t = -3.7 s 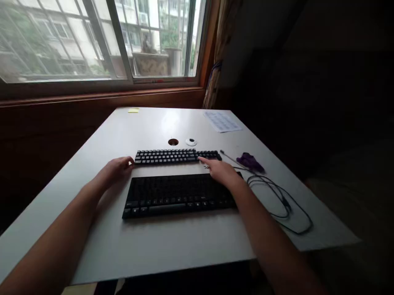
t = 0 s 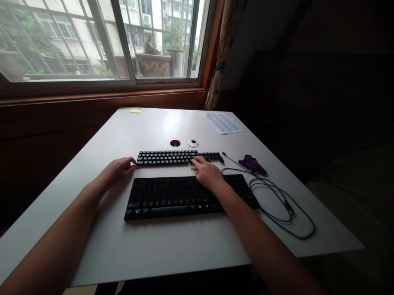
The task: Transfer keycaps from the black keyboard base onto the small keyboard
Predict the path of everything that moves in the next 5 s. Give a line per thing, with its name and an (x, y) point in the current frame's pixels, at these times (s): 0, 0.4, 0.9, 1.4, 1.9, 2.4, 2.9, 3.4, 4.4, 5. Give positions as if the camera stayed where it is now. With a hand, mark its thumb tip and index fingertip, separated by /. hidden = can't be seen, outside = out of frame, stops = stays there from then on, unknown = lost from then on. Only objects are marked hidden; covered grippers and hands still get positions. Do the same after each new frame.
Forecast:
metal keycap puller: (193, 169) (193, 169) (190, 167) (189, 169) (189, 169) (188, 169) (188, 168) (187, 169) (186, 169) (184, 169)
right hand: (197, 170)/(192, 161) (198, 169)/(192, 159) (193, 169)/(188, 159) (192, 171)/(187, 160) (193, 171)/(188, 160) (192, 171)/(184, 160) (192, 171)/(184, 160) (196, 162)/(190, 151) (190, 171)/(184, 160) (189, 171)/(180, 160)

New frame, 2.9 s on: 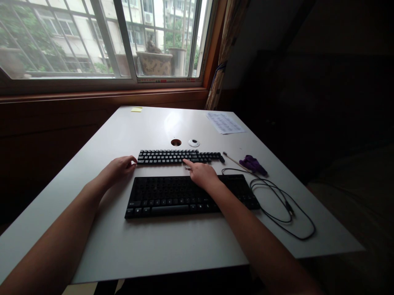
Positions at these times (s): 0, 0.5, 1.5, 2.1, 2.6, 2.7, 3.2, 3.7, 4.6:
right hand: (192, 170)/(185, 159) (197, 162)/(191, 151) (190, 170)/(185, 160) (189, 170)/(180, 159) (190, 170)/(180, 159) (190, 170)/(180, 159) (190, 171)/(177, 160) (191, 171)/(177, 161) (190, 170)/(177, 157)

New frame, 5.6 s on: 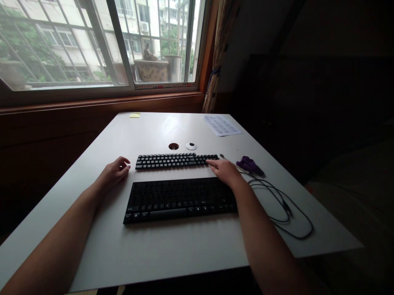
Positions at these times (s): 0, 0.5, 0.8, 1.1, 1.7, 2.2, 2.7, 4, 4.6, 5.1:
metal keycap puller: hidden hidden hidden (214, 165) (243, 151) (246, 152) (258, 154) (141, 194) (145, 194) (136, 194)
left hand: (132, 168)/(129, 165) (132, 168)/(131, 166) (132, 168)/(131, 166) (132, 168)/(131, 166) (127, 166)/(127, 164) (129, 172)/(128, 173) (128, 187)/(133, 186) (136, 186)/(134, 191) stops
right hand: (211, 167)/(207, 161) (212, 168)/(207, 162) (212, 168)/(207, 162) (214, 165)/(210, 158) (240, 151)/(237, 154) (244, 147)/(238, 153) (262, 144)/(253, 154) (130, 194)/(139, 198) (141, 185)/(146, 195) (123, 200)/(135, 204)

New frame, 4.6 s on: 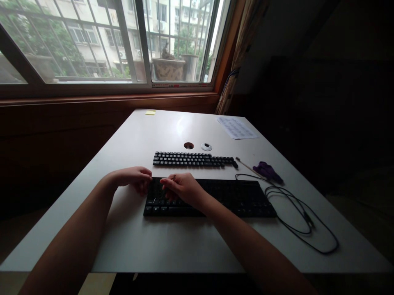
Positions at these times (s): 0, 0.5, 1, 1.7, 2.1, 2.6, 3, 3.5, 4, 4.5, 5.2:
metal keycap puller: (165, 189) (157, 188) (150, 189) (169, 180) (170, 181) (173, 180) (178, 178) (177, 180) (180, 174) (184, 174) (184, 174)
wide black keycap: (152, 202) (152, 202) (152, 202) (153, 202) (152, 198) (153, 196) (153, 182) (154, 168) (154, 168) (155, 170) (153, 172)
left hand: (153, 181)/(150, 184) (153, 181)/(149, 184) (153, 181)/(149, 183) (154, 181)/(150, 184) (154, 181)/(148, 185) (153, 197)/(153, 193) (154, 186)/(155, 184) (156, 170)/(156, 167) (147, 169)/(145, 168) (152, 173)/(151, 172) (153, 170)/(151, 175)
right hand: (162, 180)/(165, 190) (147, 193)/(155, 198) (140, 197)/(152, 200) (163, 179)/(164, 189) (165, 179)/(165, 188) (169, 175)/(167, 184) (177, 169)/(174, 180) (177, 171)/(173, 181) (176, 171)/(178, 182) (179, 169)/(182, 180) (179, 170)/(182, 180)

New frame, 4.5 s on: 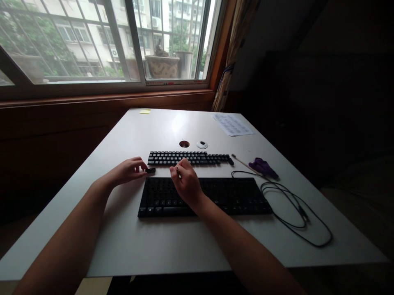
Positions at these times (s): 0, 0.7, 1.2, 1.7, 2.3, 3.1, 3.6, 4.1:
metal keycap puller: (179, 174) (179, 173) (176, 173) (156, 169) (149, 172) hidden hidden hidden
right hand: (173, 169)/(177, 179) (173, 170)/(176, 180) (170, 171)/(170, 178) (157, 172)/(154, 170) (153, 172)/(151, 172) (155, 172)/(153, 170) (158, 172)/(152, 170) (158, 172)/(149, 168)

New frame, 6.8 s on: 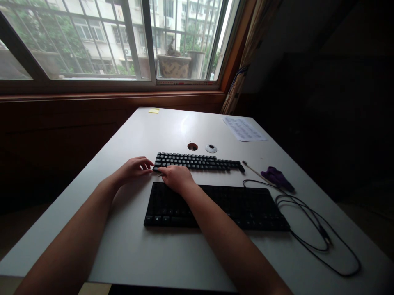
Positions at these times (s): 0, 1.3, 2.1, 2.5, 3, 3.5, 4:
metal keycap puller: hidden hidden hidden (163, 169) (175, 158) stops
right hand: (163, 176)/(158, 170) (163, 176)/(158, 169) (164, 176)/(158, 169) (164, 171)/(160, 163) (172, 157)/(170, 156) stops

